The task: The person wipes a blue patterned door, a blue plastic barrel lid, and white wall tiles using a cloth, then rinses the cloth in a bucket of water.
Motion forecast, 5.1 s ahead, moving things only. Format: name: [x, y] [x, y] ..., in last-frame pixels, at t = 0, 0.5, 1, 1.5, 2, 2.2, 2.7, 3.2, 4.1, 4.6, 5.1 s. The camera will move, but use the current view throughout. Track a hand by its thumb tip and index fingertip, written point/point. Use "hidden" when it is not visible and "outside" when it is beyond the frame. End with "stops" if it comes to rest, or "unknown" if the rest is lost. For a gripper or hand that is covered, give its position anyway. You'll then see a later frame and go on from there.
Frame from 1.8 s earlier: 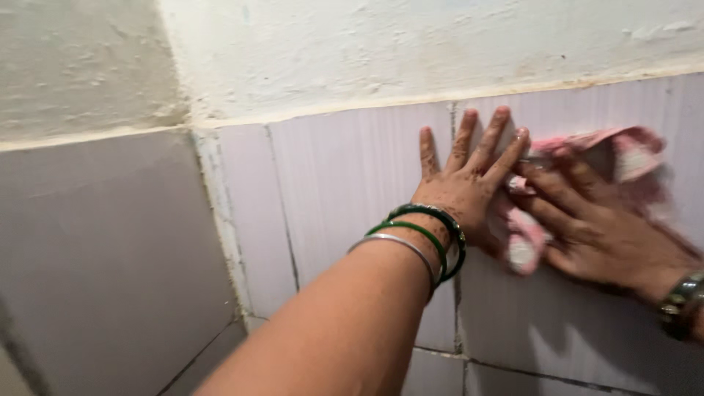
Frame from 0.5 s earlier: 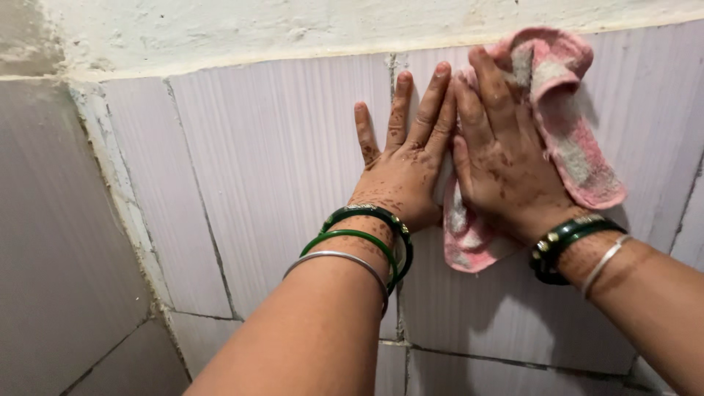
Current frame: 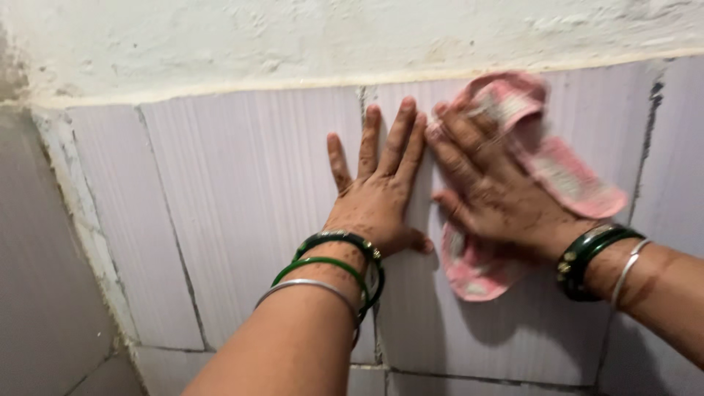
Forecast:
pink and white cloth: [523, 176] [694, 215] outside outside outside outside outside outside outside [567, 252] [667, 244]
left hand: [426, 260]/[418, 114] [502, 264]/[507, 134] outside [683, 203]/outside [677, 217]/outside [676, 223]/outside [701, 144]/outside [674, 127]/outside unknown
right hand: [449, 194]/[441, 132] [587, 227]/[623, 151] [703, 204]/outside outside outside outside [689, 218]/outside [656, 214]/outside [644, 238]/[677, 196] [498, 281]/[513, 242] [588, 246]/[650, 201]

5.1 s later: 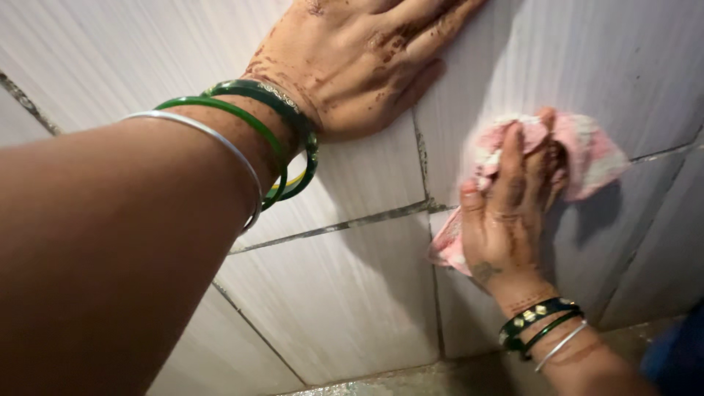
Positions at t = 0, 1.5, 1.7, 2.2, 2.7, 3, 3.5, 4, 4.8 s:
pink and white cloth: [533, 176] [443, 85] [356, 48] [397, 117] [399, 149] [394, 105] [391, 131] [380, 149] [317, 188]
right hand: [469, 187]/[514, 131] [400, 159]/[386, 86] [355, 164]/[308, 101] [366, 141]/[330, 115] [395, 158]/[372, 148] [397, 116]/[381, 103] [415, 153]/[390, 133] [374, 166]/[347, 136] [366, 188]/[306, 166]

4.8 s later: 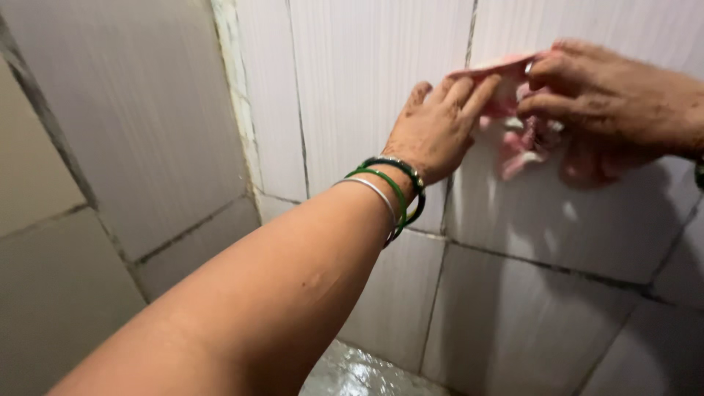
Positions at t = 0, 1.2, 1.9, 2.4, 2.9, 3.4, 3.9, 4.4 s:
pink and white cloth: [533, 121] [402, 161] [377, 164] [347, 135] [352, 133] [331, 169] [310, 151] [399, 84]
left hand: [464, 126]/[489, 67] [419, 210]/[390, 168] [402, 220]/[371, 179] [364, 194]/[336, 167] [366, 195]/[337, 165] [352, 200]/[302, 176] [368, 198]/[321, 164] [425, 130]/[396, 94]
right hand: [571, 133]/[521, 103] [442, 191]/[414, 165] [397, 197]/[376, 165] [368, 175]/[330, 125] [368, 153]/[339, 117] [353, 197]/[312, 182] [326, 189]/[294, 151] [411, 94]/[397, 57]

